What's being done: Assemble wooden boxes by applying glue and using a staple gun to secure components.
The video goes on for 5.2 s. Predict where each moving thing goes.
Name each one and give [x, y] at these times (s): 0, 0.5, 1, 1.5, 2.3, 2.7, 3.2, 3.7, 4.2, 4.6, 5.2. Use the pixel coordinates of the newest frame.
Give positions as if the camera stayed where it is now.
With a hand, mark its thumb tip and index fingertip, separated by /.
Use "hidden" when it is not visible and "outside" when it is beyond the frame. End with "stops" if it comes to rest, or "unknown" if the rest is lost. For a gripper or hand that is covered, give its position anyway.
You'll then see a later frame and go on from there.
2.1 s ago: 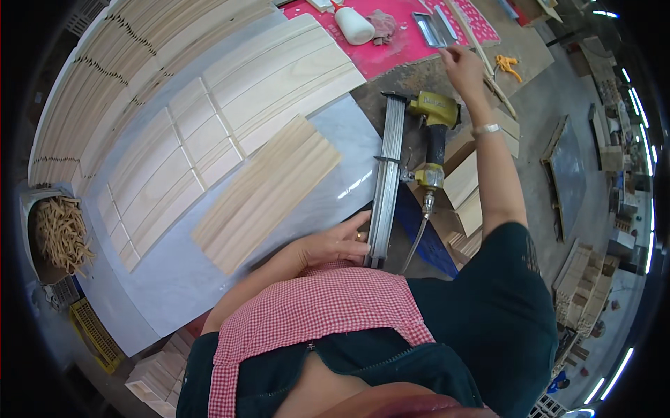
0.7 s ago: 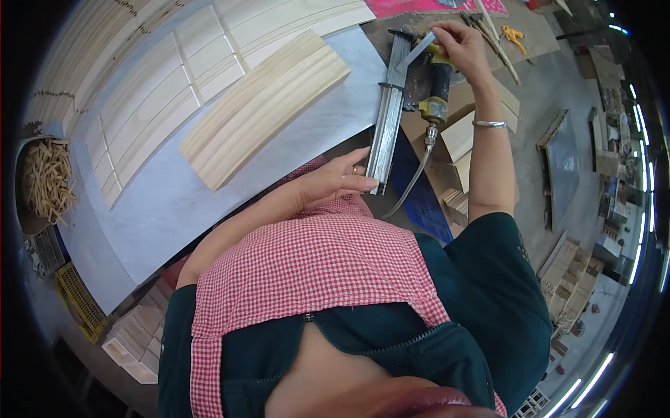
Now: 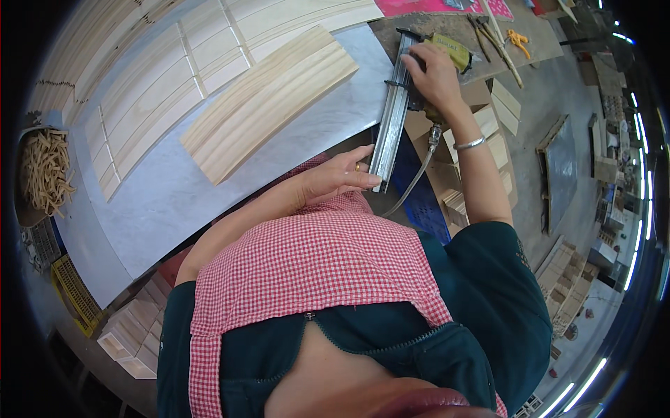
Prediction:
yellow pneumatic staple gun: [412, 88] [411, 87] [410, 85] [410, 83] [412, 83] [424, 76] [414, 78] [428, 84] [433, 84] [310, 149] [290, 142]
left hand: [376, 181]/[384, 155] [376, 181]/[385, 155] [376, 181]/[383, 156] [375, 180]/[383, 155] [376, 180]/[383, 156] [378, 176]/[381, 154] [378, 186]/[378, 153] [371, 158]/[369, 135] [252, 171]/[220, 153] [241, 175]/[212, 148] [242, 171]/[213, 142]
right hand: [407, 58]/[410, 48] [399, 78]/[405, 59] [411, 56]/[417, 42] [416, 52]/[415, 31] [421, 67]/[413, 43] [402, 94]/[399, 68] [415, 78]/[423, 59] [434, 96]/[435, 104] [429, 136]/[447, 112] [316, 201]/[325, 158] [294, 187]/[303, 154]

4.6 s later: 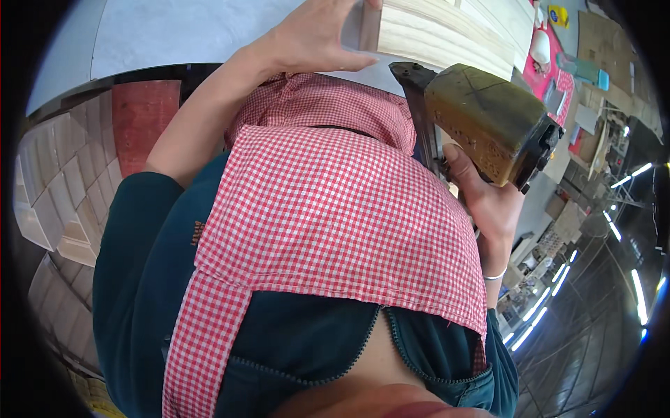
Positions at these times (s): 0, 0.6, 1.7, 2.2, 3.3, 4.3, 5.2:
yellow pneumatic staple gun: [479, 120] [479, 104] [476, 67] [489, 37] [542, 59] [535, 57] [518, 106]
wooden box with bottom panel: [434, 37] [437, 31] [419, 26] [416, 33] [441, 33] [462, 52] outside
left hand: [365, 60]/[367, 12] [375, 59]/[382, 11] [384, 64]/[378, 11] [375, 33]/outside [391, 40]/outside [426, 61]/[448, 34] outside
right hand: [448, 153]/[475, 132] [447, 130]/[467, 115] [450, 94]/[472, 77] [466, 64]/[486, 52] [534, 70]/[539, 75] [524, 68]/[530, 73] [511, 122]/[524, 118]

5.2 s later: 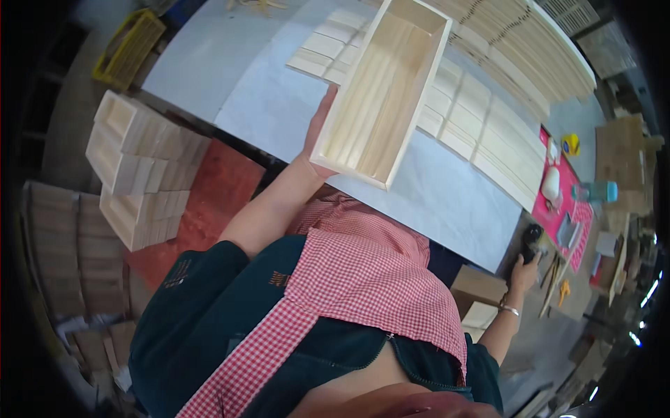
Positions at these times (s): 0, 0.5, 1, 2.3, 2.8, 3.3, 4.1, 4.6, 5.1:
wooden box with bottom panel: [383, 92] [406, 101] [210, 89] [112, 171] [122, 131] stops
long grooved folding wooden strip: [457, 141] [457, 141] [457, 141] hidden [437, 143] [461, 126] [470, 138] [474, 146] [447, 147]
left hand: [342, 93]/[380, 98] [351, 109]/[383, 113] [214, 150]/[178, 111] [100, 218]/[109, 220] [292, 114]/[295, 78] [268, 88]/[281, 78] [357, 109]/[352, 103] [365, 112]/[364, 107] [373, 131]/[373, 122]
right hand: [523, 260]/[537, 253] [408, 205]/[406, 172] [308, 187]/[311, 144] [379, 185]/[380, 168] [482, 195]/[489, 174] [514, 189]/[517, 187] [467, 195]/[471, 175] [457, 202]/[459, 185] [427, 178]/[435, 150]

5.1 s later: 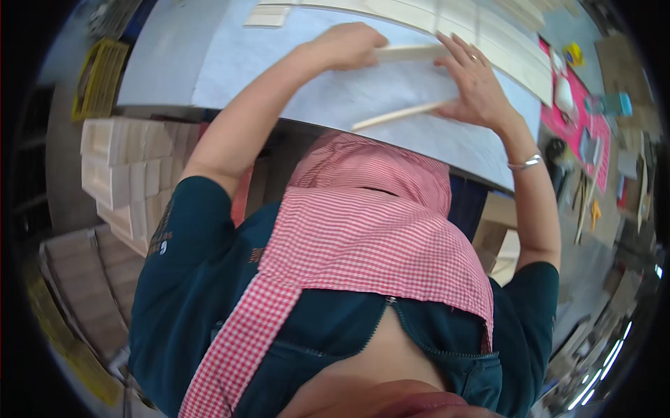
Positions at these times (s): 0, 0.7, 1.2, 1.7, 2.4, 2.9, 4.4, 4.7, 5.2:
yellow pneumatic staple gun: [558, 167] [558, 167] [558, 167] [558, 167] [558, 167] [558, 167] [570, 167] [547, 167] [486, 151]
long grooved folding wooden strip: [452, 63] [453, 87] [455, 88] [456, 90] [457, 87] [458, 89] [488, 65] [502, 49] [499, 49]
short wooden end piece: [267, 16] [272, 21] [315, 54] [339, 63] [342, 64] [342, 74] [375, 61] [381, 58] [376, 68]
left hand: [368, 61]/[366, 53] [250, 20]/[250, 14] [312, 67]/[312, 46] [347, 75]/[345, 53] [356, 70]/[345, 50] [345, 112]/[346, 51] [385, 76]/[383, 29] [405, 93]/[383, 50] [403, 95]/[386, 60]
right hand: [439, 98]/[440, 66] [436, 123]/[446, 79] [434, 117]/[445, 77] [427, 117]/[442, 77] [422, 114]/[440, 77] [424, 117]/[441, 79] [558, 179]/[566, 186] [511, 182]/[527, 178] [435, 175]/[474, 161]

